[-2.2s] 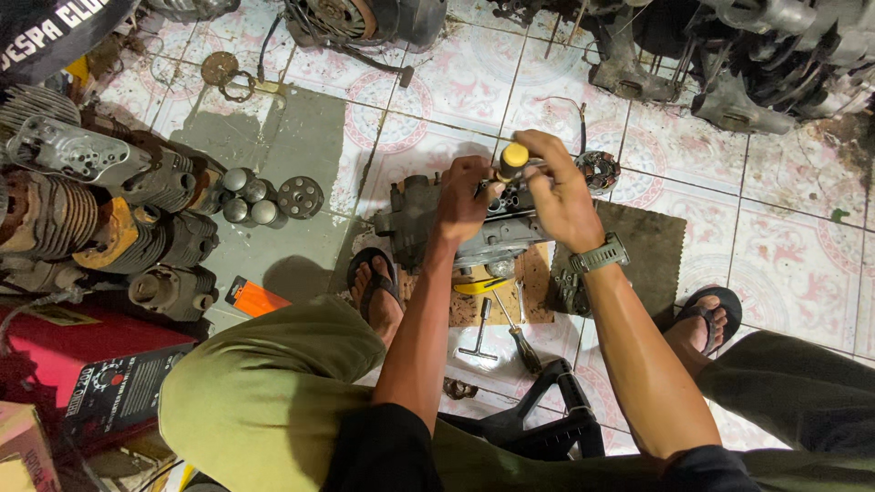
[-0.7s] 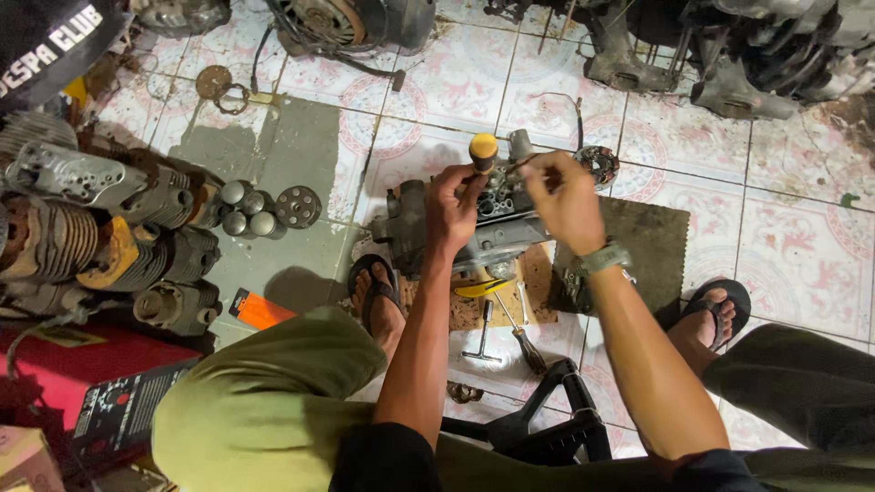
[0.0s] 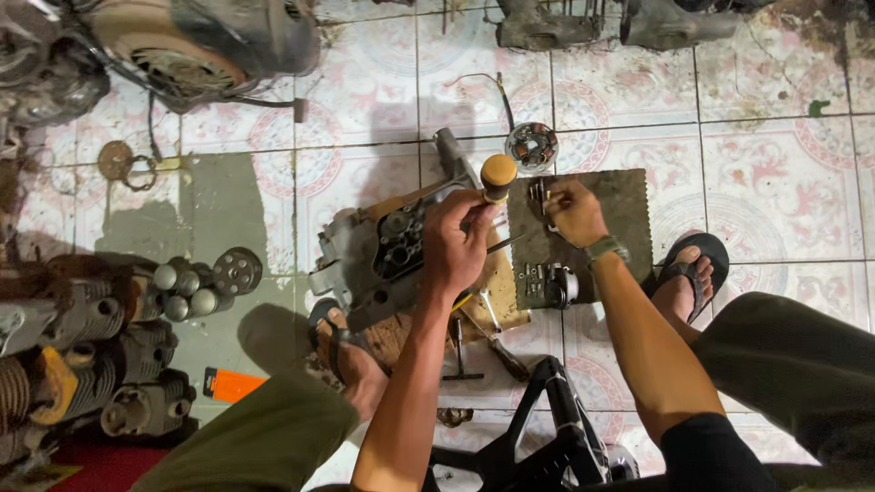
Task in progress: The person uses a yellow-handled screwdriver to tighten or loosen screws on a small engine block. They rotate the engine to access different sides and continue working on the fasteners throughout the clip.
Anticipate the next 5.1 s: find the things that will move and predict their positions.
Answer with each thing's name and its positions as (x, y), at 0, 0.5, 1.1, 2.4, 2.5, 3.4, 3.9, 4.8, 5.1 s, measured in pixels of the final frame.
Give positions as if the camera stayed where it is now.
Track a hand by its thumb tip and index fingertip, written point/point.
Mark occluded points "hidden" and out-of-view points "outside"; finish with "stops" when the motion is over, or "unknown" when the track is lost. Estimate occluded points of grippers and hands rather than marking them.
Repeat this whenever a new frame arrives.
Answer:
yellow-handled screwdriver: (498, 176) (488, 169) (500, 165) (483, 275) (488, 267) (509, 295) (504, 296) (480, 308) (468, 284)
small brass jet screw: (545, 200) (533, 198) (528, 193) hidden hidden hidden hidden hidden hidden
left hand: (496, 203)/(494, 201) (488, 189)/(486, 189) (490, 190)/(493, 190) (427, 263)/(416, 233) (437, 272)/(429, 243) (403, 308)/(421, 288) (415, 309)/(433, 297) (409, 292)/(418, 277) (405, 283)/(410, 268)
right hand: (546, 203)/(547, 191) (532, 204)/(536, 195) (540, 184)/(539, 175) (445, 287)/(440, 259) (452, 273)/(454, 250) (470, 298)/(476, 267) (468, 303)/(476, 278) (443, 315)/(430, 287) (435, 299)/(426, 277)

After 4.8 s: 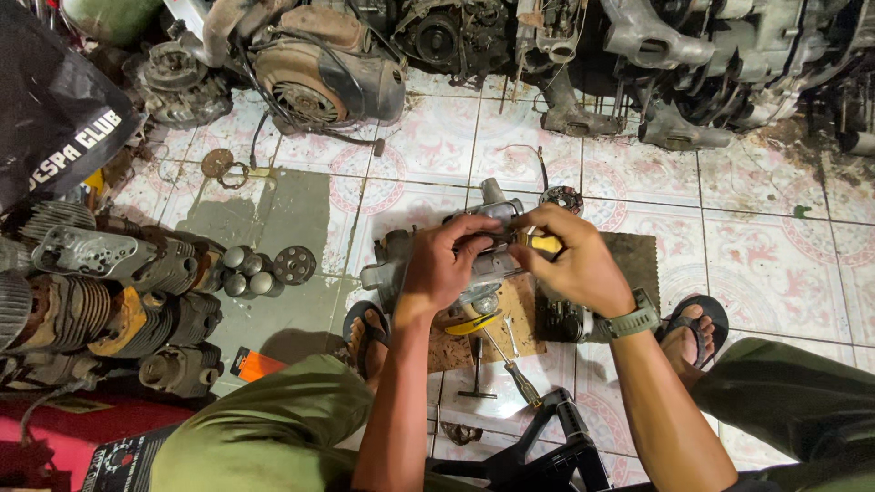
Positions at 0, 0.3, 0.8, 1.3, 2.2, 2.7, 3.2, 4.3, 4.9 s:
yellow-handled screwdriver: (541, 242) (528, 238) (521, 226) (467, 198) (449, 216) (452, 220) (446, 222) (457, 221) (461, 227)
left hand: (488, 234)/(498, 220) (481, 234)/(489, 221) (478, 228)/(481, 214) (443, 226)/(448, 216) (445, 232)/(447, 227) (447, 237)/(450, 233) (447, 246)/(447, 242) (432, 239)/(438, 232) (428, 239)/(438, 231)
right hand: (514, 245)/(508, 223) (502, 247)/(499, 230) (497, 241)/(499, 221) (459, 214)/(454, 181) (445, 233)/(434, 203) (441, 236)/(438, 210) (433, 205)/(434, 229) (446, 229)/(451, 199) (456, 230)/(449, 209)

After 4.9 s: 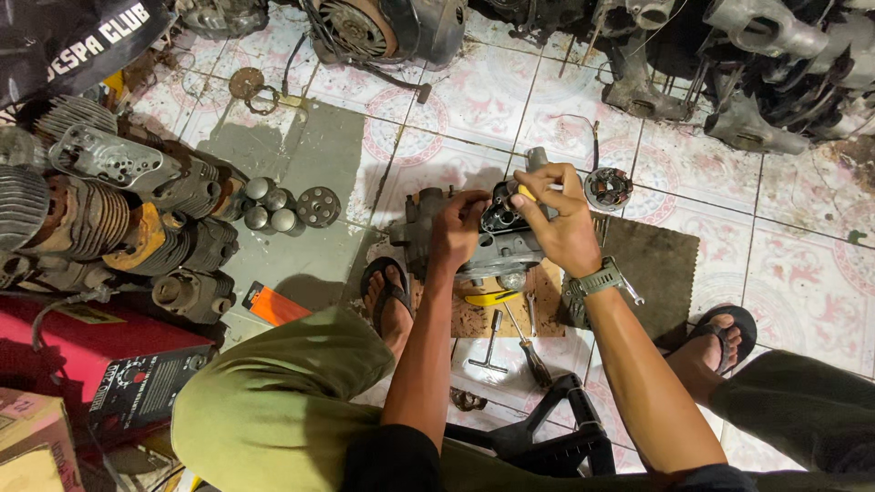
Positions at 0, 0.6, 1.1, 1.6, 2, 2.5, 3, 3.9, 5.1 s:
left hand: (478, 201)/(490, 194) (494, 212)/(496, 204) stops
right hand: (520, 196)/(518, 172) (518, 196)/(509, 166) (512, 197)/(502, 173) (505, 200)/(504, 170) (510, 198)/(503, 172) (515, 201)/(505, 170) (504, 202)/(501, 177) (513, 198)/(502, 170) (512, 197)/(500, 169)

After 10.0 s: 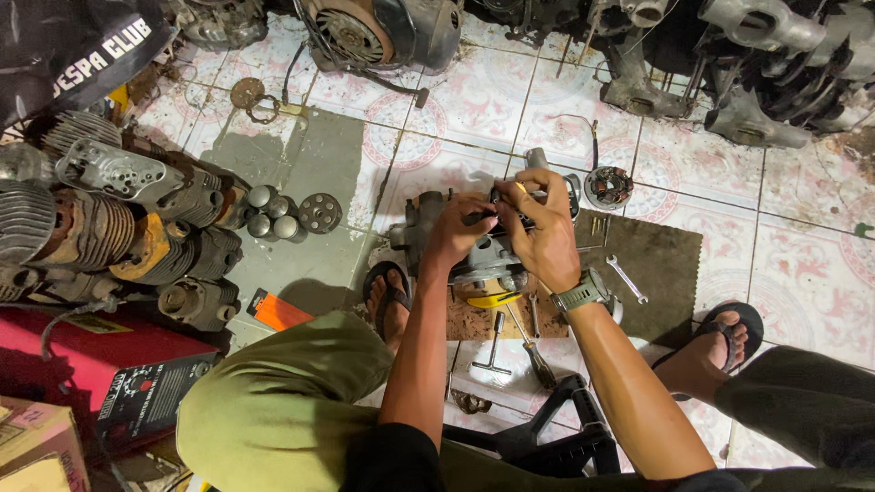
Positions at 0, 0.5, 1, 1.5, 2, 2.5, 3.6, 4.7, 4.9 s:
right hand: (503, 201)/(498, 182) (513, 201)/(506, 173) (506, 203)/(506, 172) (515, 200)/(506, 170) (503, 203)/(499, 181) (513, 198)/(506, 171) (515, 201)/(513, 161) (512, 204)/(507, 171) (509, 201)/(506, 173)

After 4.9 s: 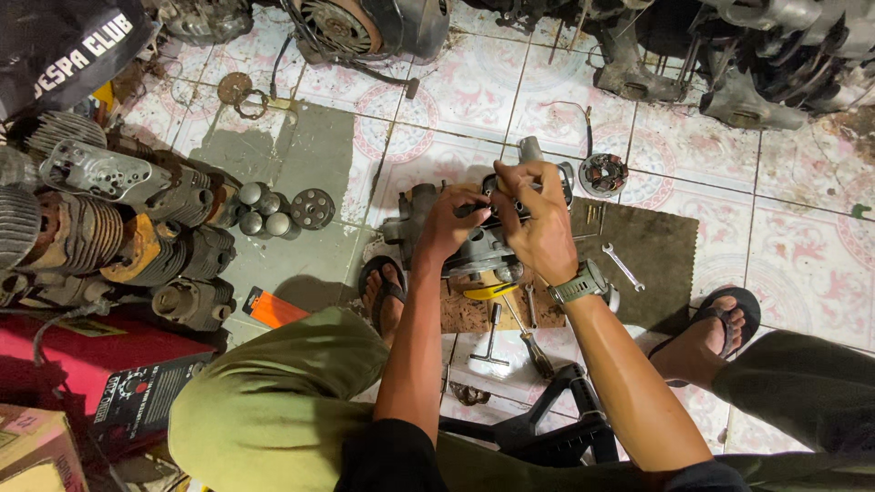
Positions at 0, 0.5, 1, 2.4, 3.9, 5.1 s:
yellow-handled screwdriver: (506, 183) (509, 182) (507, 185) (503, 184) (675, 198) (637, 194)
left hand: (489, 203)/(490, 194) (488, 203)/(489, 194) (489, 203)/(491, 193) (486, 201)/(488, 192) (644, 192)/(639, 179) (499, 136)/(512, 129)
right hand: (500, 193)/(495, 164) (504, 196)/(498, 164) (501, 195)/(497, 168) (497, 197)/(494, 163) (653, 194)/(649, 186) (631, 196)/(626, 183)

